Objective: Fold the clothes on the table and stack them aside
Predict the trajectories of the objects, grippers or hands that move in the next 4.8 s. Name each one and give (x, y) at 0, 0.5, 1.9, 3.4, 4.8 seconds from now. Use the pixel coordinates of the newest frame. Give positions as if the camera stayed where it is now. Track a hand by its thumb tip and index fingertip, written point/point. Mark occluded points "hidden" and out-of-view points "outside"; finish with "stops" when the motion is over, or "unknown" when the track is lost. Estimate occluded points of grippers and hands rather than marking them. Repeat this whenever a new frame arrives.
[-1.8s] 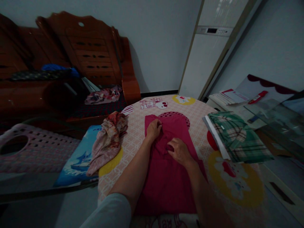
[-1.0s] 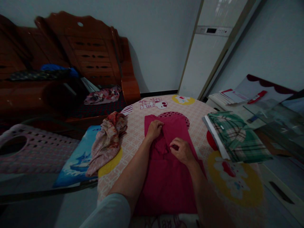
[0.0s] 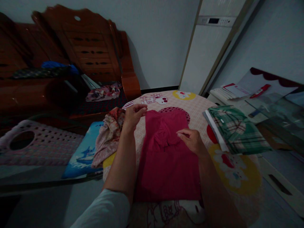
magenta shirt: (168, 152) (168, 151) (171, 153) (167, 139) (169, 138)
left hand: (146, 109)/(148, 108) (159, 158)/(163, 151) (158, 139)/(158, 139) (163, 135)/(163, 126) (151, 117)/(149, 116)
right hand: (179, 134)/(176, 135) (184, 157)/(181, 149) (187, 140)/(187, 138) (173, 133)/(173, 124) (182, 114)/(185, 113)

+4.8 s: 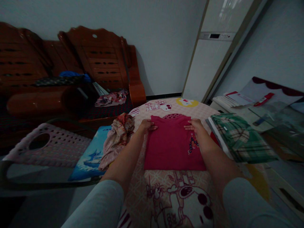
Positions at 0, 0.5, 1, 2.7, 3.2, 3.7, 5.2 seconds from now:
magenta shirt: (173, 144) (175, 151) (175, 151) (175, 153) (172, 151) (171, 152) (176, 153)
left hand: (156, 123)/(154, 122) (149, 140)/(152, 140) (154, 145)/(154, 139) (154, 148)/(156, 141) (151, 134)/(153, 133) (155, 134)/(153, 136) (176, 148)/(176, 137)
right hand: (185, 120)/(188, 120) (203, 145)/(200, 144) (200, 148)/(198, 144) (195, 144)/(197, 145) (184, 140)/(181, 135) (180, 144)/(179, 136) (184, 142)/(188, 135)

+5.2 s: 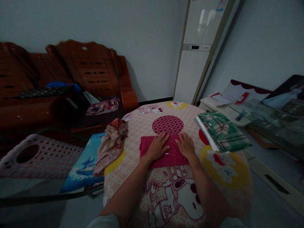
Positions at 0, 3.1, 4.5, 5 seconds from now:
pink and red floral shirt: (112, 144) hidden (159, 139) (162, 138)
right hand: (176, 141)/(179, 134) (175, 137)/(174, 138) unknown

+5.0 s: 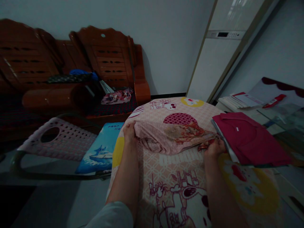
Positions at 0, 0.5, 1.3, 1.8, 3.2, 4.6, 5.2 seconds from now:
pink and red floral shirt: (173, 137) (174, 136) (180, 141) (178, 151) (184, 155) (190, 159) (188, 167)
left hand: (136, 120)/(135, 123) (146, 124)/(143, 121) (164, 133)/(165, 131) (180, 182)/(189, 184) unknown

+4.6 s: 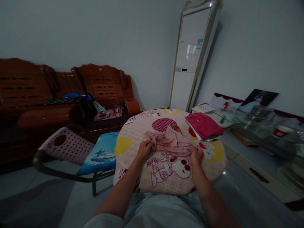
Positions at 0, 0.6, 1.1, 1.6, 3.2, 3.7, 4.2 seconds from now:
pink and red floral shirt: (171, 141) (169, 143) (167, 140) (176, 126) (170, 135) (165, 146) (157, 131)
left hand: (151, 145)/(155, 146) (161, 144)/(166, 143) (165, 129)/(169, 128) unknown

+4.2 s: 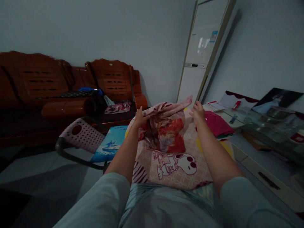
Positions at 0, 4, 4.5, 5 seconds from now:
pink and red floral shirt: (164, 127) (167, 126) (167, 129) (168, 132)
right hand: (191, 110)/(192, 104) (205, 136)/(205, 135) unknown

